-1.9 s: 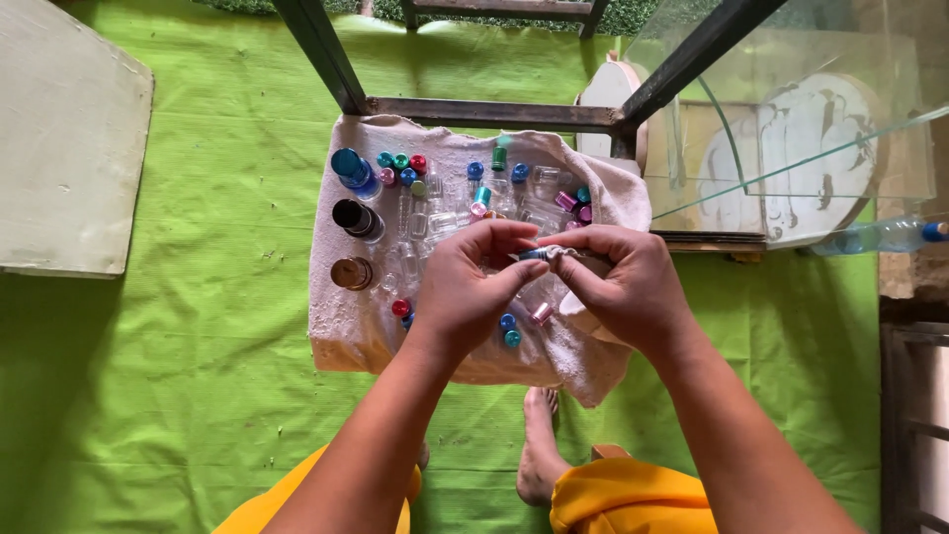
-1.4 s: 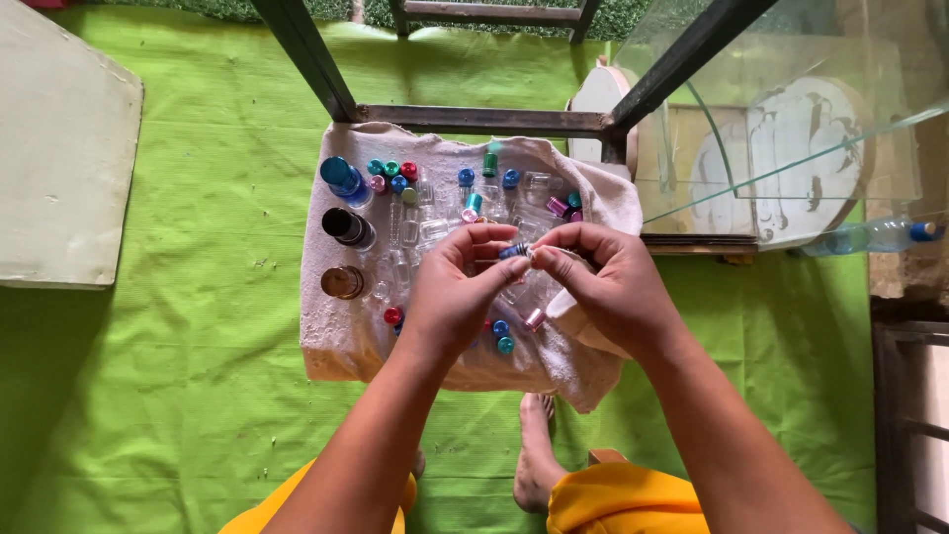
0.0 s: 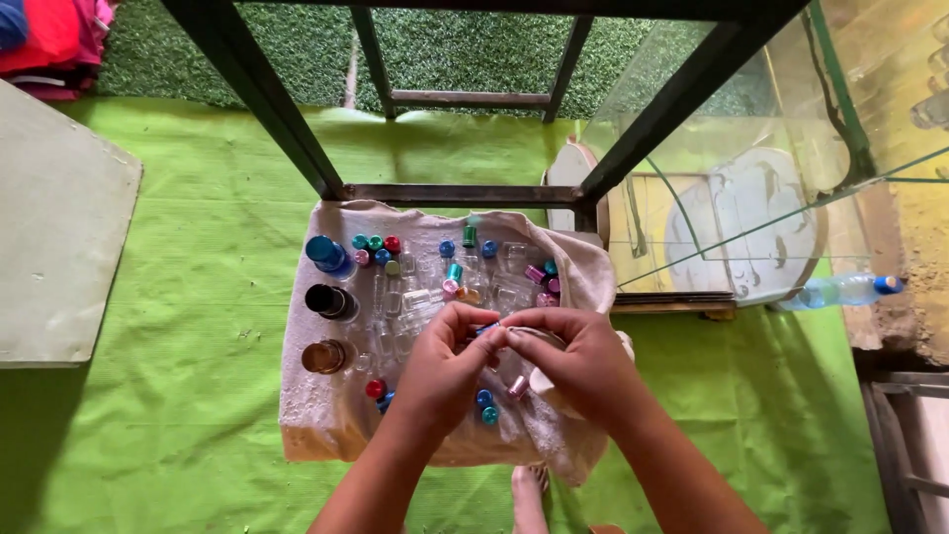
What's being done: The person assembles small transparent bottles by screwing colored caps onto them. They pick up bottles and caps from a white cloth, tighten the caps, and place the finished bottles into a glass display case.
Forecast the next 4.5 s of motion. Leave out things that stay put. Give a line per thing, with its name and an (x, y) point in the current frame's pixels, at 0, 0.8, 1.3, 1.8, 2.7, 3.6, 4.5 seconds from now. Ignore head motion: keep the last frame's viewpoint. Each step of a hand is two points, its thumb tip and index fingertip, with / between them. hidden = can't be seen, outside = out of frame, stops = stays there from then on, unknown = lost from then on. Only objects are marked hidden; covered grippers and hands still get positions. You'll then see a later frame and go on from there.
blue bottle cap: (483, 329) (484, 335) (492, 335) (509, 317) (482, 315) (484, 328) (526, 333)
white cloth: (552, 392) (553, 405) (543, 407) (546, 378) (599, 356) (577, 389) (573, 396)
left hand: (504, 332)/(498, 323) (469, 304)/(514, 333) (486, 313)/(494, 377) (503, 323)/(516, 329) (483, 324)/(483, 312) (477, 315)/(472, 316) (469, 349)/(441, 295)
right hand: (510, 341)/(499, 324) (498, 347)/(491, 328) (497, 352)/(497, 342) (517, 327)/(515, 326) (662, 280)/(663, 272) (563, 343)/(541, 336) (528, 351)/(521, 325)

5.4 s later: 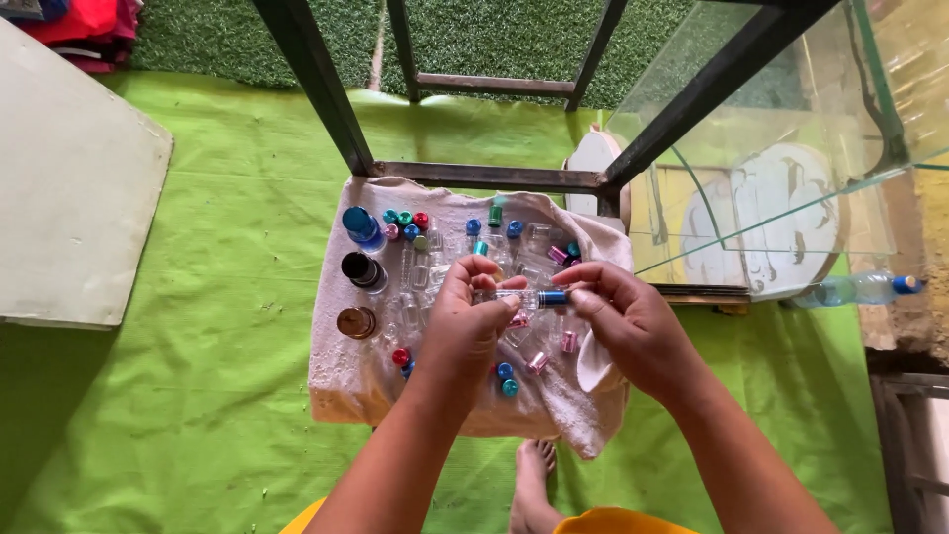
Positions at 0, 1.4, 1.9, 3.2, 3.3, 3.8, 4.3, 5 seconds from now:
blue bottle cap: (553, 298) (564, 374) (550, 372) stops
gold bottle cap: (487, 330) (487, 330) (487, 330) (528, 306) (532, 303) (521, 295) (521, 310) (527, 302)
white cloth: (596, 363) (609, 318) (598, 363) (595, 372) (590, 371) (585, 364) (579, 366) (574, 365)
left hand: (516, 310)/(493, 274) (455, 246)/(475, 290) (443, 238)/(461, 294) (532, 324)/(536, 297) (533, 320)/(537, 291) (521, 296)/(527, 283) (514, 273)/(526, 330) (527, 288)/(526, 318)
right hand: (576, 298)/(555, 281) (570, 389)/(565, 372) (583, 338)/(585, 336) (550, 302)/(547, 291) (548, 312)/(543, 297) (552, 308)/(555, 278) (536, 321)/(538, 308) (534, 331)/(536, 298)

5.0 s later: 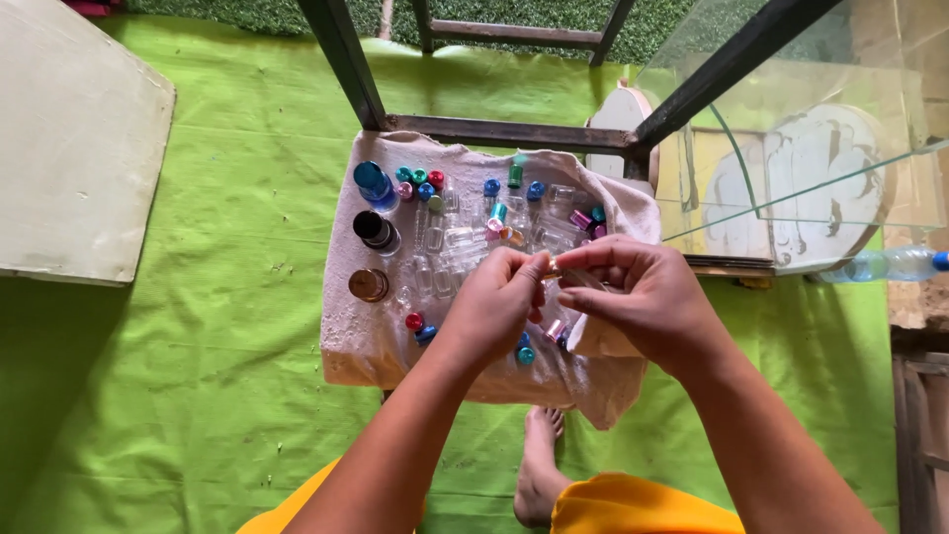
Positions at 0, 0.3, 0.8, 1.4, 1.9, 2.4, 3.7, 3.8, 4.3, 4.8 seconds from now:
gold bottle cap: (549, 268) (546, 271) (562, 268) (546, 279) (561, 259) stops
white cloth: (596, 337) (598, 333) (603, 328) (598, 328) (599, 322) stops
left hand: (548, 253)/(546, 285) (544, 241)/(547, 285) (571, 283)/(562, 259) (541, 234)/(545, 310) (569, 263)/(562, 240) (566, 275)/(571, 222) (566, 255)/(572, 264) (577, 272)/(573, 248) (563, 269)/(571, 243) (574, 269)/(564, 252)
right hand: (555, 299)/(558, 265) (571, 268)/(558, 256) (583, 266)/(576, 277) (563, 287)/(563, 273) (575, 256)/(575, 256) (579, 262)/(576, 260) (576, 250)/(581, 241) stops

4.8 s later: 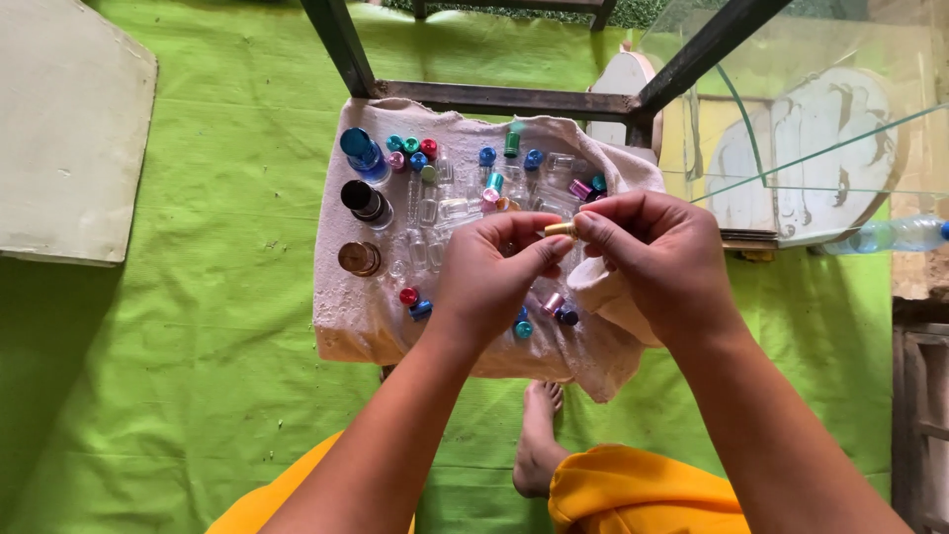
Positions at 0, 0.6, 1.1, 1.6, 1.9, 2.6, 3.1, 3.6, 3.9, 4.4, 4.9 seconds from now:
gold bottle cap: (559, 228) (562, 229) (555, 232) (558, 233) (552, 230) (554, 225) (552, 234) (554, 221) (532, 216) (542, 221) (544, 215)
white cloth: (598, 291) (595, 293) (594, 291) (595, 292) (600, 297) (595, 293) (595, 296) (597, 296) (586, 301) (582, 301) (604, 322)
left hand: (574, 241)/(563, 224) (552, 245)/(573, 236) (559, 239)/(572, 213) (562, 241)/(574, 219) (534, 197)/(572, 231) (565, 238)/(563, 210) (545, 217)/(561, 215) (570, 236)/(570, 204) (552, 211)/(544, 213) (558, 220)/(551, 222) (561, 219)/(571, 221)
right hand: (579, 218)/(583, 213) (574, 227)/(577, 223) (576, 218)/(580, 214) (579, 216)/(581, 214) (567, 215)/(575, 205) (572, 223)/(575, 216) (552, 226)/(559, 216) (573, 218)/(577, 219) (558, 221)/(557, 234) (554, 234)/(550, 229) (559, 238)/(558, 285)

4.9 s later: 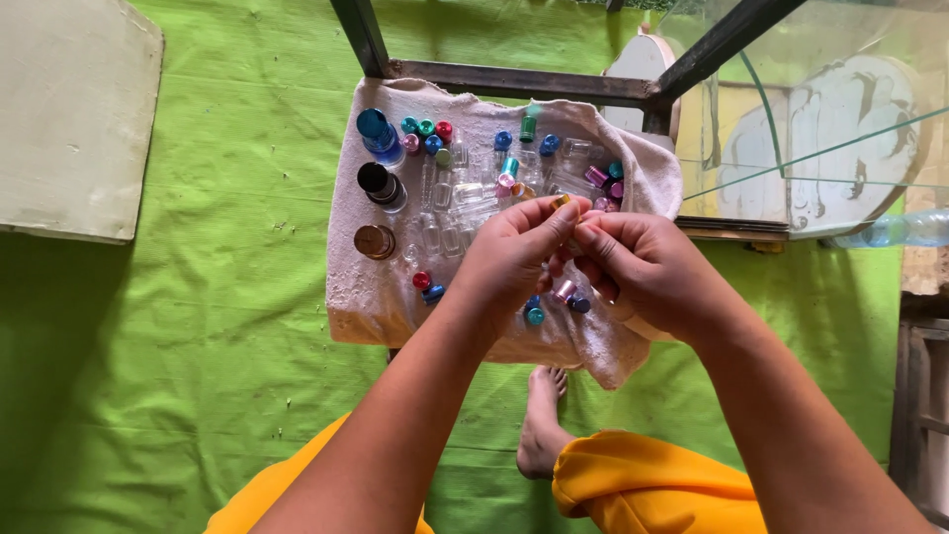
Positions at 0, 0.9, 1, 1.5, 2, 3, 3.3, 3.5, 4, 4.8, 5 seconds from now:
gold bottle cap: (562, 202) (556, 215) (569, 213) (569, 216) (579, 218) (579, 222) (590, 223) (598, 222) (596, 217) (592, 207) (587, 212)
white cloth: (620, 311) (606, 277) (608, 279) (610, 274) (606, 274) (606, 275) (604, 273) (627, 273) (617, 295) (620, 286) (610, 288)
left hand: (579, 206)/(588, 208) (553, 189)/(578, 225) (554, 186)/(580, 221) (563, 194)/(580, 212) (574, 202)/(597, 213) (578, 212)/(588, 199) (583, 214)/(595, 202) (597, 212)/(605, 198) (584, 219)/(552, 203) (566, 244)/(601, 200) (584, 227)/(596, 198)
right hand: (576, 226)/(573, 273) (568, 225)/(575, 205) (593, 211)/(596, 195) (586, 212)/(585, 205) (591, 205)/(585, 195) (593, 209)/(591, 206) (600, 199)/(601, 189) (628, 183)/(636, 171) (571, 237)/(567, 202) (584, 219)/(574, 225) (583, 228)/(579, 232)

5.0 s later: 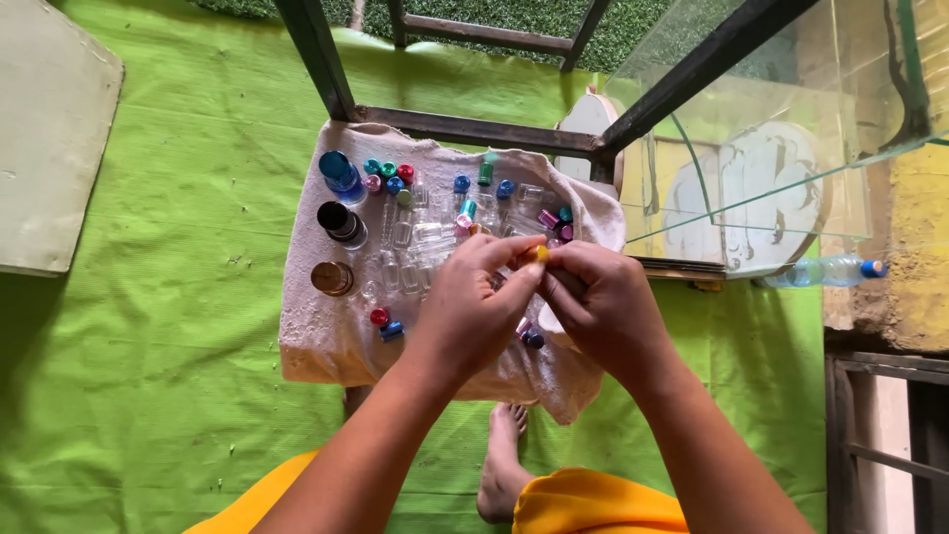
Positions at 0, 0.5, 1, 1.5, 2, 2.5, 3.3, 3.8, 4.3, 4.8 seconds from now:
gold bottle cap: (535, 255) (536, 266) (548, 270) (529, 271) (551, 261) (569, 266) (578, 263) (580, 265) (576, 265) (568, 259)
small clear glass bottle: hidden hidden (490, 268) (504, 267) (512, 256) (527, 264) (532, 267) stops
white cloth: (558, 326) (570, 324) (575, 320) (563, 322) (566, 316) (578, 324) (580, 323) (582, 325) (583, 323) (584, 313)
left hand: (532, 269)/(544, 242) (532, 282)/(540, 255) (467, 256)/(461, 218) (497, 255)/(480, 225) (506, 230)/(507, 237) (531, 246)/(534, 253) (534, 280)/(539, 251) (535, 280)/(541, 253) (535, 276)/(542, 249) (529, 267)/(537, 247)
right hand: (532, 269)/(529, 273) (534, 271)/(533, 246) (544, 288)/(541, 257) (537, 273)/(534, 277) (537, 275)/(540, 249) (581, 225)/(574, 299) (613, 217)/(553, 265) (607, 221)/(584, 318) (597, 232)/(564, 303) (580, 250)/(571, 272)

